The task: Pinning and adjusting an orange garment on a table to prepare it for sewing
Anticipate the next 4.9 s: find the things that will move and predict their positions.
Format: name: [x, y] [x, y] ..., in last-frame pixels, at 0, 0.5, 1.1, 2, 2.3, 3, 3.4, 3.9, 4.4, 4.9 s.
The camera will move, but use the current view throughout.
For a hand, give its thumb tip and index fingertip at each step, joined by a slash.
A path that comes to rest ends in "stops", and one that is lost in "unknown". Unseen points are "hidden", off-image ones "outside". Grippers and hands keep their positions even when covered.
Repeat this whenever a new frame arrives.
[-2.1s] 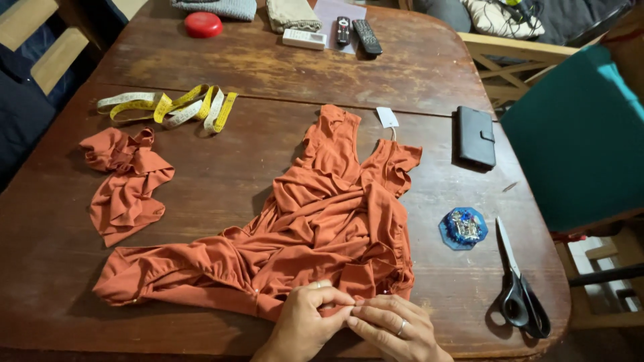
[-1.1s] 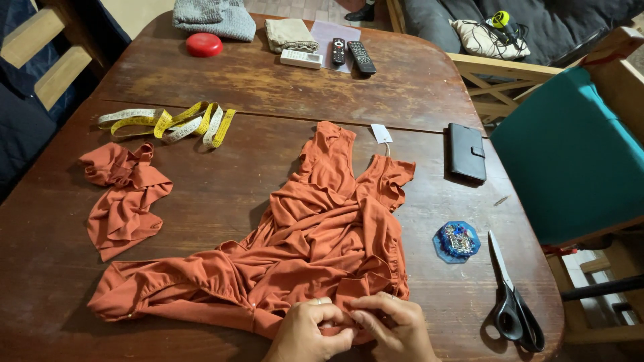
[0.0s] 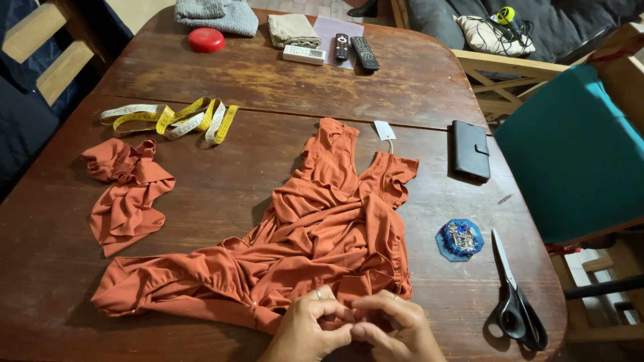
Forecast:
left hand: [359, 328]/[355, 322] [350, 330]/[353, 329] [358, 333]/[355, 330] [356, 333]/[353, 326] [357, 331]/[352, 325] [352, 330]/[344, 326] [350, 330]/[342, 326] [347, 331]/[343, 325] [348, 330]/[347, 324] [342, 356]/[339, 357]
right hand: [355, 330]/[355, 307] [361, 327]/[351, 306] [359, 319]/[352, 306] [362, 321]/[357, 313] [365, 324]/[351, 317] [349, 337]/[348, 313] [355, 332]/[347, 306] [352, 335]/[345, 308] [350, 336]/[343, 309] [391, 358]/[384, 324]

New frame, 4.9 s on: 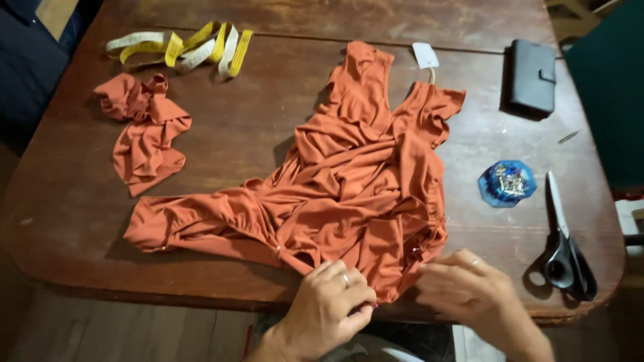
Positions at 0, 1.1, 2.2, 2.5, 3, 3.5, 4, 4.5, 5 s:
orange sleeveless garment: [352, 186] [355, 200] [363, 202] [369, 204] [355, 205] [351, 208] [343, 203] [348, 175] [367, 192]
pink-headed sewing pin: [374, 306] hidden [383, 336] [383, 336] [383, 336] [383, 336] hidden hidden hidden
left hand: [372, 299]/[369, 300] [385, 337]/[378, 338] [306, 98]/[313, 100] [240, 163]/[243, 164] [269, 194]/[287, 190] [286, 215]/[294, 201] outside/[52, 353] outside [185, 196]/[181, 176]
right hand: [422, 302]/[417, 270] [483, 251]/[490, 243] [470, 251]/[469, 235] [466, 270]/[459, 262] [463, 271]/[469, 241] [350, 162]/[370, 137] [444, 50]/[441, 49] unknown

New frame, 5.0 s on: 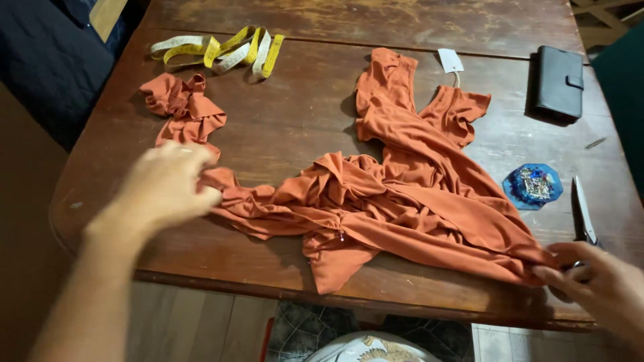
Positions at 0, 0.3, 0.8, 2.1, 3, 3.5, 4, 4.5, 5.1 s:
orange sleeveless garment: [382, 191] [381, 194] [380, 191] [383, 195] [375, 192] [374, 192] [375, 196] [386, 197] [405, 199]
left hand: [212, 189]/[209, 171] [338, 186]/[341, 157] [321, 188]/[317, 184] [372, 209]/[375, 199] [365, 195]/[358, 187] [363, 195]/[357, 189] [351, 207]/[353, 199] [330, 245]/[344, 227] [346, 222]/[351, 212]
right hand: [539, 268]/[551, 253] [456, 220]/[454, 194] [389, 199]/[393, 182] [397, 215]/[395, 202] [370, 191]/[353, 176] [371, 191]/[354, 180] [378, 228]/[379, 212] [501, 245]/[502, 243] [515, 272]/[522, 261]

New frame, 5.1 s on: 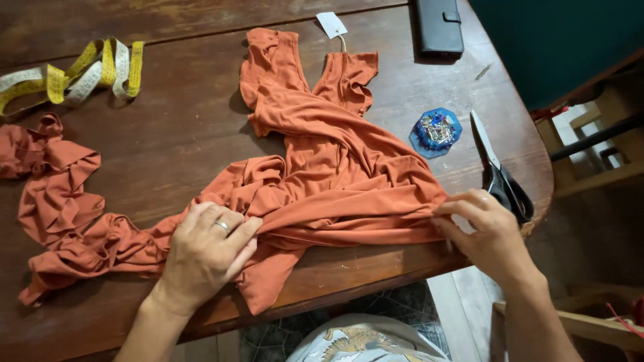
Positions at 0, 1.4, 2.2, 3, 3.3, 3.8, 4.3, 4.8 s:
left hand: [257, 231]/[257, 219] [241, 210]/[245, 200] [243, 205]/[245, 197] [240, 206]/[246, 199] [238, 206]/[244, 201] [219, 185]/[225, 174] [265, 182]/[266, 149] [429, 233]/[433, 227]
right hand: [436, 221]/[439, 209] [468, 210]/[475, 206] [452, 220]/[441, 202] [455, 195]/[463, 196] [466, 194]/[471, 191] [481, 213]/[498, 194] [449, 229]/[466, 202] [441, 236]/[468, 211]

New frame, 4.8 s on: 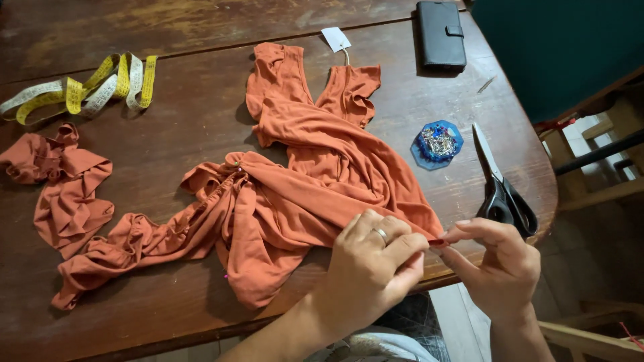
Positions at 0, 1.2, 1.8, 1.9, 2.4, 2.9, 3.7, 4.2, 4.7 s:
ball-headed sewing pin: hidden hidden hidden hidden hidden hidden [437, 146] [420, 178] [380, 203]
left hand: [421, 249]/[424, 244] [399, 206]/[414, 184] [426, 227]/[427, 222] [426, 223]/[427, 224] [420, 224]/[416, 225] [391, 213]/[393, 207] [382, 217]/[380, 220] [384, 219]/[383, 218] [386, 220]/[384, 217]
right hand: [437, 251]/[463, 227] [427, 236]/[451, 209] [425, 229]/[452, 205] [424, 229]/[450, 206] [447, 143]/[447, 142] [437, 146]/[446, 140] [443, 138]/[432, 130] [414, 185]/[405, 182] [387, 208]/[387, 203]

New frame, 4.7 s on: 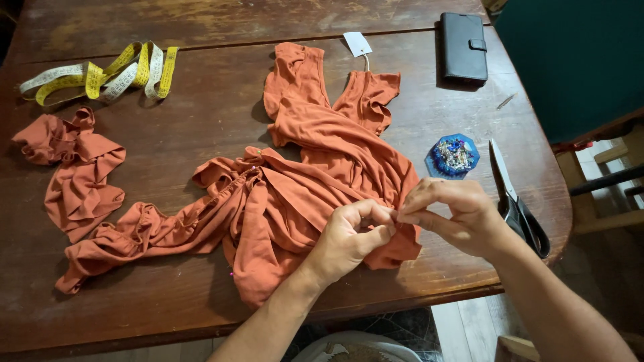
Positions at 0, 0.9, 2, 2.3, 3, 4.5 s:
ball-headed sewing pin: [395, 213] [385, 225] [386, 230] [378, 224] [352, 223] hidden
left hand: [397, 230]/[396, 227] [394, 231]/[390, 228] [393, 234]/[391, 228] [394, 240]/[392, 230] [387, 243]/[393, 239] [381, 243]/[377, 254]
right hand: [401, 218]/[402, 214] [390, 224]/[386, 225] [387, 237]/[388, 229] [380, 229]/[373, 227] [362, 223]/[352, 226] [358, 238]/[343, 232]

